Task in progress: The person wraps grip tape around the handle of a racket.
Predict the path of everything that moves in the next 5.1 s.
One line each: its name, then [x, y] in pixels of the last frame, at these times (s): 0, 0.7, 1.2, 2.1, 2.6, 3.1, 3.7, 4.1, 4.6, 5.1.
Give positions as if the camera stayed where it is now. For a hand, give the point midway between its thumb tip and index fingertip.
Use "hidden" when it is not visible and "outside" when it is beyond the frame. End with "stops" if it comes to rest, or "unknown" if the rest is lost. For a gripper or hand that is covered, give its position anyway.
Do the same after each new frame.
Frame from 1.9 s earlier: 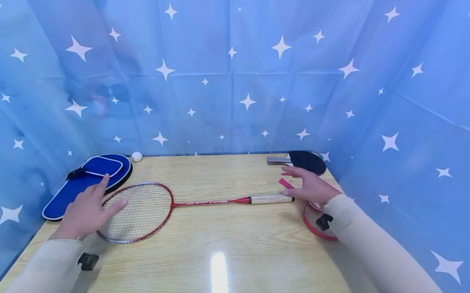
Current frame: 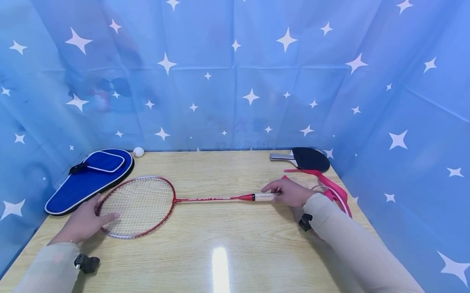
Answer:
red badminton racket: [183, 200] [185, 189] [185, 177] [179, 173] [174, 169] [174, 166] [171, 164] [169, 163] [166, 160] [163, 154]
left hand: [113, 202] [104, 186] [108, 181] [102, 168] [106, 168] [104, 162] [113, 166] [134, 175] [184, 179] [190, 173]
right hand: [273, 196] [279, 196] [279, 195] [271, 203] [264, 205] [259, 209] [256, 211] [254, 211] [250, 211] [245, 209]

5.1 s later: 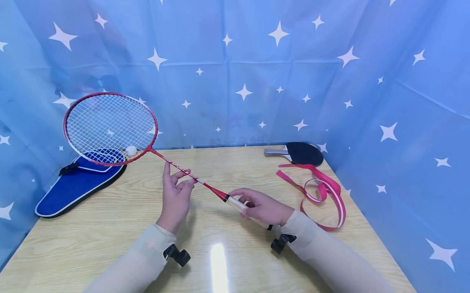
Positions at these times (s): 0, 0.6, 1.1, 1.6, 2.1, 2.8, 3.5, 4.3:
red badminton racket: [156, 152] [149, 148] stops
left hand: [184, 170] [178, 166] [186, 171] [191, 176] stops
right hand: [240, 204] [229, 204] [230, 203] [228, 203] [227, 203] [226, 203] [226, 202] [273, 161]

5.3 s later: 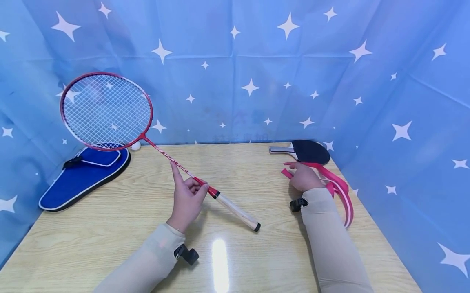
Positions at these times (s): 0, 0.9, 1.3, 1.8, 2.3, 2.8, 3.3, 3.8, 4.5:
pink grip tape: [330, 187] [328, 190] [328, 190] [326, 195] [325, 197] stops
right hand: [298, 175] [271, 166] [254, 167] [238, 173] [225, 182] [220, 184] stops

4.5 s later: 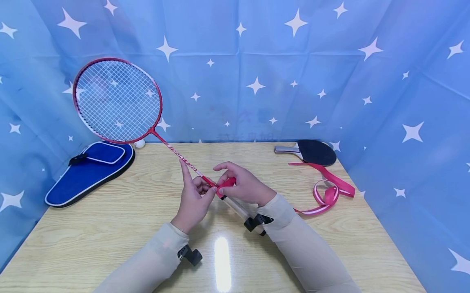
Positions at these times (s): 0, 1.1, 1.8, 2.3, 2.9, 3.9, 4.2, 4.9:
red badminton racket: [158, 136] [159, 138] [160, 142] [161, 141] [161, 145] [156, 145] [154, 143] [156, 140]
right hand: [222, 180] [222, 184] [221, 186] [221, 188] [219, 190] [217, 191] [220, 190] [222, 188]

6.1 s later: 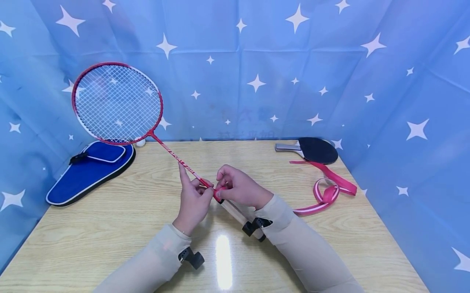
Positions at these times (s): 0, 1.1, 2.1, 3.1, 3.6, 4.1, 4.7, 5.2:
red badminton racket: [157, 139] [155, 142] [158, 141] [161, 138] [163, 138] [167, 136] stops

